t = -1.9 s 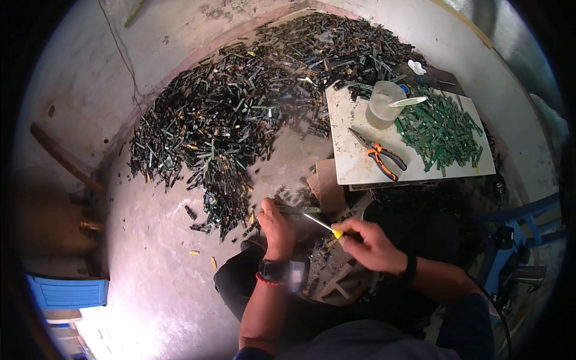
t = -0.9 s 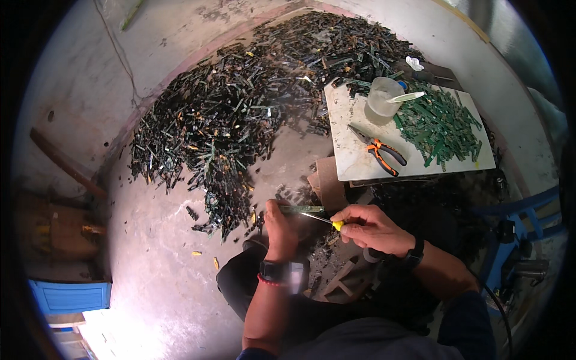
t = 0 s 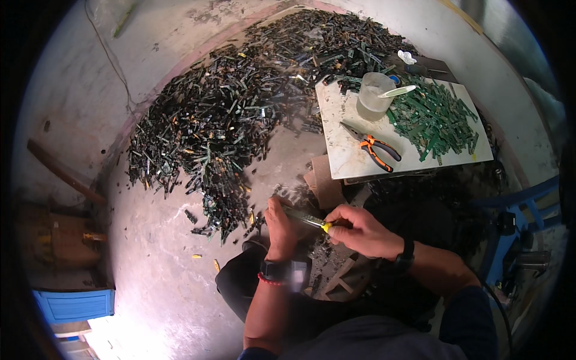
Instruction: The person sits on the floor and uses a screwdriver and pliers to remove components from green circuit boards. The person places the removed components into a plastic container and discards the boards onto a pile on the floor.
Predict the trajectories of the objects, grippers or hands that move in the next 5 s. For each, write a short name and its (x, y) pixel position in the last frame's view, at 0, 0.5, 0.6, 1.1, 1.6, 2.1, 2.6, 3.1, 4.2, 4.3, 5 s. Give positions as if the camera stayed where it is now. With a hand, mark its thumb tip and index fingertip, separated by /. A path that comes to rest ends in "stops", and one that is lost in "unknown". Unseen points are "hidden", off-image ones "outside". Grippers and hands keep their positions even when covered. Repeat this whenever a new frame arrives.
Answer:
yellow-handled screwdriver: (326, 227) (309, 229) (307, 228) (306, 227) (309, 230) (301, 222) (300, 222) (299, 216) (321, 209) stops
narrow green circuit board: (301, 216) (283, 208) (282, 207) (285, 210) (284, 210) (283, 204) (281, 203) (278, 199) (285, 214) (286, 214) (280, 211)
left hand: (291, 213)/(287, 205) (256, 190)/(280, 199) (254, 192)/(283, 202) (263, 193)/(286, 205) (255, 197)/(281, 205) (258, 195)/(282, 202) (265, 198)/(282, 203) (263, 195)/(283, 202) (275, 202)/(293, 217) (276, 203)/(293, 218) (266, 205)/(297, 210)
right hand: (330, 231)/(328, 223) (316, 232)/(310, 228) (314, 231)/(309, 227) (310, 232)/(308, 222) (317, 229)/(310, 231) (305, 222)/(303, 224) (302, 230)/(298, 217) (302, 223)/(298, 212) (330, 214)/(322, 209) stops

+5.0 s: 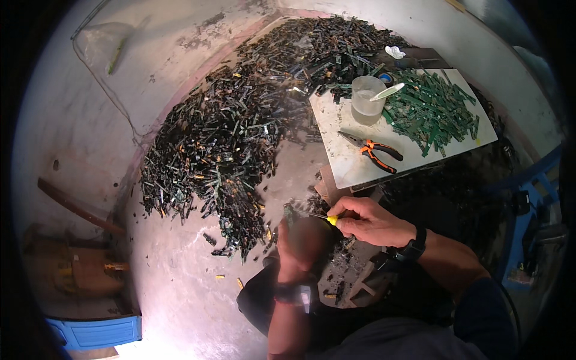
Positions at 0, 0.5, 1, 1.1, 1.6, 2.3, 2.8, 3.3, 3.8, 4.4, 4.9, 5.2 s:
narrow green circuit board: (292, 227) (293, 225) (294, 227) (294, 226) (290, 226) (296, 227) (296, 225) (301, 226) (294, 225) (292, 224) (299, 220) (299, 217)
left hand: (278, 222)/(308, 224) (283, 219)/(313, 220) (282, 221)/(309, 228) (282, 221)/(310, 222) (282, 222)/(305, 222) (288, 218)/(304, 233) (286, 222)/(308, 225) (299, 229)/(312, 226) (281, 223)/(301, 230) (300, 231)/(310, 225) (305, 231)/(315, 223) (292, 221)/(313, 221)

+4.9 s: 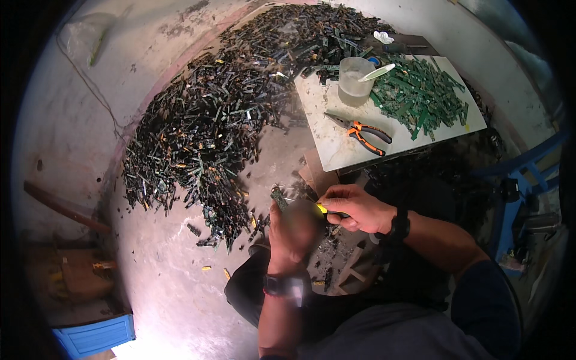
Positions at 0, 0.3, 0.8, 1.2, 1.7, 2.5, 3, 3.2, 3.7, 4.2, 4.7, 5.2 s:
yellow-handled screwdriver: (321, 208) (320, 208) (315, 208) (317, 213) (307, 206) (305, 206) (380, 121) (382, 121) (379, 126) stops
narrow green circuit board: (284, 206) (284, 202) (285, 206) (285, 212) (278, 207) (272, 209) (277, 217) (283, 215) (311, 212) (313, 213) (305, 218) (310, 225)
black plastic casing strip: hidden hidden hidden hidden hidden hidden (289, 225) (293, 221) (308, 224) (323, 228) (320, 230) (317, 233)
left hand: (291, 217)/(301, 209) (278, 207)/(299, 206) (281, 212)/(298, 208) (272, 205)/(292, 217) (277, 199)/(294, 214) (276, 198)/(290, 216) (275, 210)/(291, 225) (279, 208)/(297, 224) (296, 208)/(316, 204) (295, 205)/(316, 206) (289, 206)/(314, 218) (298, 207)/(317, 228)
right hand: (325, 204)/(324, 210) (321, 211)/(320, 203) (323, 215)/(311, 207) (320, 211)/(312, 211) (318, 217)/(309, 207) (316, 219)/(307, 206) (381, 127)/(377, 117) (387, 123)/(383, 113) (306, 209)/(315, 208) (308, 207)/(305, 201) (315, 217)/(296, 188) (318, 213)/(303, 196)

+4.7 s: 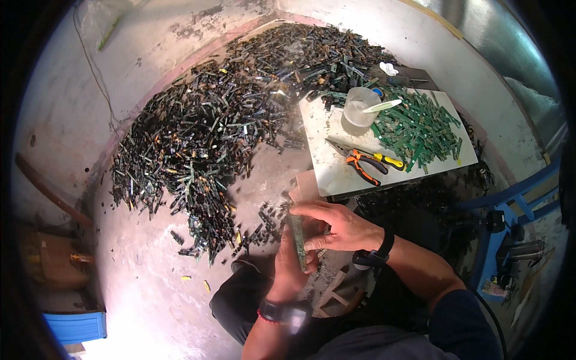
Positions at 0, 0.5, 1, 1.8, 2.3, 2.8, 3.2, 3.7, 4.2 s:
narrow green circuit board: (299, 240) (303, 247) (288, 237) (308, 200) (307, 237) (294, 239) (298, 230) (313, 192) (299, 211)
black plastic casing strip: (311, 253) (308, 256) (303, 251) (308, 240) (309, 248) (307, 247) (305, 247) (307, 243) (299, 239)
left hand: (283, 226)/(307, 240) (292, 229)/(309, 251) (293, 227)/(307, 252) (293, 224)/(311, 244) (293, 227)/(312, 244) (282, 227)/(303, 231) (290, 226)/(306, 237) (296, 224)/(311, 243) (291, 230)/(313, 229)
right hand: (308, 240)/(293, 210) (312, 236)/(299, 219) (306, 228)/(297, 217) (307, 211)/(309, 212) (306, 218)/(298, 217) (304, 242)/(292, 208) (303, 228)/(297, 208) (306, 209)/(315, 207) (317, 202)/(304, 203)

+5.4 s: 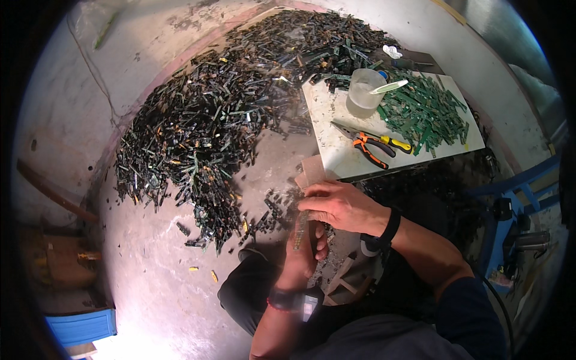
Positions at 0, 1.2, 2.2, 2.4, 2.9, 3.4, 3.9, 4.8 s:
narrow green circuit board: (300, 230) (314, 192) (310, 176) (310, 185) (314, 216) hidden hidden hidden
black plastic casing strip: (312, 236) (316, 222) (316, 230) (317, 228) (318, 234) (335, 232) (325, 228) (307, 221)
left hand: (300, 217)/(319, 225) (308, 214)/(320, 234) (306, 214)/(320, 234) (308, 214)/(322, 230) (306, 215)/(321, 229) (328, 213)/(344, 221) (332, 212)/(342, 232) (292, 221)/(318, 218)
right hand: (312, 216)/(304, 205) (316, 184)/(313, 198) (311, 197)/(316, 201) (311, 195)/(312, 204) (312, 210)/(306, 200) (341, 138)/(331, 143) (338, 145)/(337, 136) (323, 201)/(314, 193)

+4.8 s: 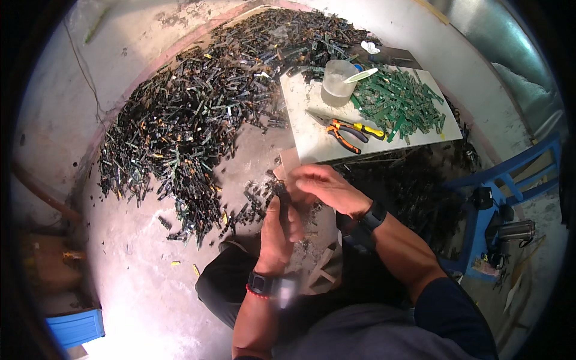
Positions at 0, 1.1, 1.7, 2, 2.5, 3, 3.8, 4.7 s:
narrow green circuit board: hidden hidden hidden hidden hidden (285, 214) (316, 239) (368, 115)
left hand: (270, 207)/(295, 204) (281, 202)/(298, 224) (282, 214)/(297, 234) (300, 223)/(311, 246) (298, 219)/(310, 240) (300, 223)/(309, 241) (304, 250)/(320, 261) (291, 188)/(298, 206)
right hand: (299, 183)/(290, 177) (428, 166)/(429, 160) (321, 213)/(319, 212) (328, 224)/(320, 221) (314, 224)/(310, 224) (293, 219)/(285, 210) (321, 243)/(316, 221) (374, 123)/(374, 115)

